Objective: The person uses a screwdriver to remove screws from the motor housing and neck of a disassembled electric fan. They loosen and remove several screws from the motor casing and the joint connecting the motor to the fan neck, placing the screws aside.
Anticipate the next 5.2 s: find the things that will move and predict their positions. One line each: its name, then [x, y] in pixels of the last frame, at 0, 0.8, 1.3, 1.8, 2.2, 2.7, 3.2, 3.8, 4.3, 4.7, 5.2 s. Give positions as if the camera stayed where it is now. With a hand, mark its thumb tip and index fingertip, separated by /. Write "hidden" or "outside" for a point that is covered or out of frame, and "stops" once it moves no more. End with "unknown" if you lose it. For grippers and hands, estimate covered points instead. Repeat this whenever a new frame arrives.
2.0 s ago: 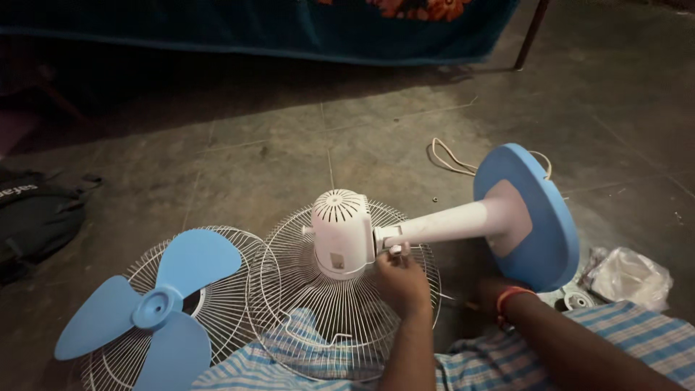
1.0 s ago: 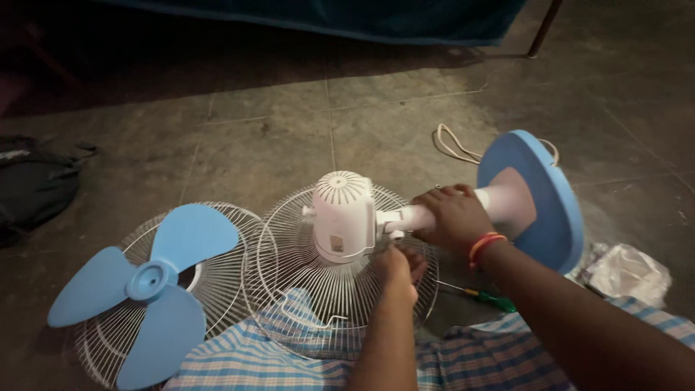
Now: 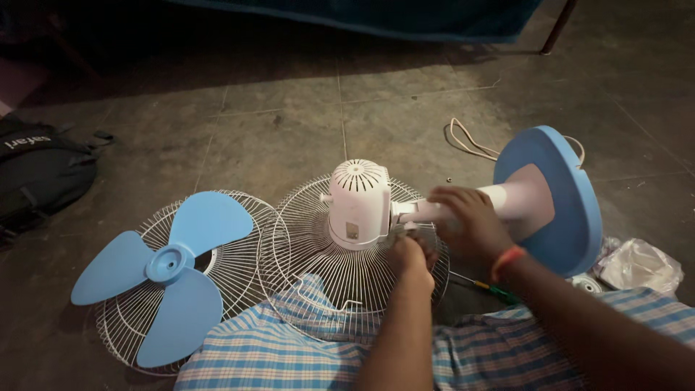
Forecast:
green-handled screwdriver: [489, 289] [495, 234] [499, 205] [463, 194] [437, 186] [436, 179] [482, 173] [508, 173] [509, 160] [448, 148] [437, 166]
small white tilt knob: [409, 227] [414, 229] [411, 226] [413, 231] [412, 233] [416, 234] [417, 232] [416, 228] [415, 231] [416, 232] [417, 243]
left hand: [399, 224]/[419, 232] [431, 224]/[423, 238] [410, 222]/[434, 237] [409, 225]/[426, 237] [422, 228]/[424, 235] [426, 233]/[431, 249] [423, 228]/[427, 240] [419, 226]/[432, 240] [418, 226]/[432, 240] [427, 228]/[424, 242] [413, 237]/[423, 240]
right hand: [438, 231]/[430, 205] [501, 284]/[506, 284] [502, 221]/[487, 213] [435, 201]/[430, 198] [425, 194]/[442, 194] [439, 154]/[439, 183] [523, 127]/[498, 147] [536, 148]/[507, 136] [480, 142]/[460, 167] [427, 161]/[428, 179] [421, 180]/[426, 190]

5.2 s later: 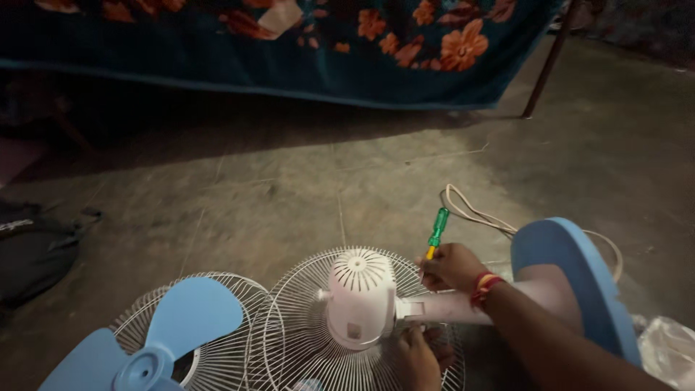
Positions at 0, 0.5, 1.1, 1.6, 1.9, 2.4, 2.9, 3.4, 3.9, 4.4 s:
green-handled screwdriver: [433, 244] [425, 249] [421, 246] [417, 236] [473, 228] [562, 326] [555, 310] [555, 302] [507, 329] [453, 330]
white fan body with blue base: [457, 308] [457, 308] [457, 308] [457, 308] [462, 301] [467, 289] [457, 284] [470, 291] [467, 303] [472, 314]
small white tilt knob: [419, 328] [422, 329] [423, 327] [421, 322] [425, 318] [412, 298] [407, 291] [420, 303] [418, 321] [422, 331]
left hand: [414, 322]/[425, 323] [412, 327]/[427, 329] [415, 323]/[424, 324] [417, 320]/[430, 325] [423, 315]/[429, 319] [405, 294]/[413, 301] [404, 286]/[412, 296] [420, 304]/[427, 302] [428, 320]/[432, 334] [432, 331]/[434, 346]
right hand: [417, 258]/[424, 268] [411, 268]/[417, 277] [410, 266]/[420, 271] [409, 258]/[417, 259] [442, 246]/[442, 245] [513, 307]/[507, 313] [512, 296]/[507, 300] [517, 297]/[509, 300] [501, 352]/[486, 330] [471, 339]/[462, 317]

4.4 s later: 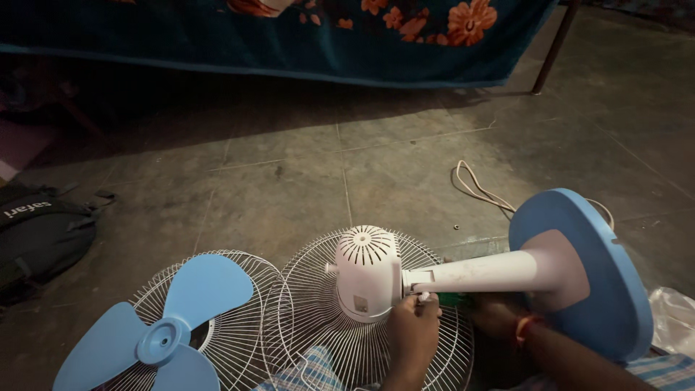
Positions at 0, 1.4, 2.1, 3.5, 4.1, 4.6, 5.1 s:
green-handled screwdriver: [456, 300] [443, 252] [454, 245] [203, 310] [147, 325] [179, 284] [399, 275]
white fan body with blue base: [472, 275] [469, 266] [477, 272] [242, 298] stops
left hand: [434, 295]/[437, 310] [432, 285]/[427, 286] [433, 284]/[430, 289] [156, 345]/[171, 351] [159, 339]/[170, 345] [189, 327]/[198, 327] [359, 309]/[367, 311]
right hand: [474, 308]/[465, 287] [457, 252]/[458, 235] [469, 250]/[469, 240] [200, 335]/[218, 336] [153, 340]/[158, 336] [172, 303]/[192, 308] [392, 295]/[406, 309]

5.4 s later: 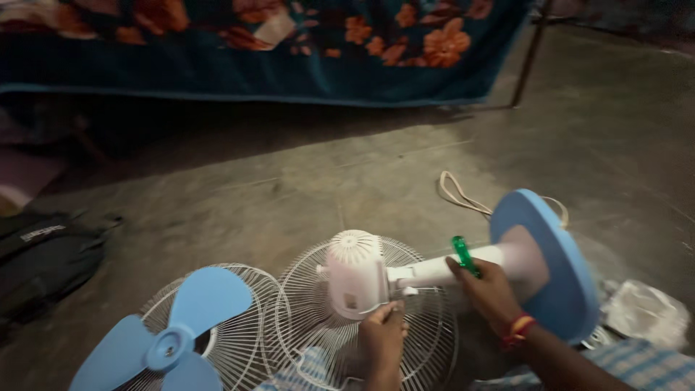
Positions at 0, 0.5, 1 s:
green-handled screwdriver: [467, 258] [409, 257] [398, 248]
white fan body with blue base: [445, 268] [443, 271] [431, 265]
small white tilt knob: [409, 291] [399, 293] [393, 285]
left hand: [401, 301]/[402, 300] [391, 291]/[408, 297] [397, 288]/[404, 294]
right hand: [447, 260]/[455, 282] [408, 261]/[411, 252] [398, 254]/[406, 251]

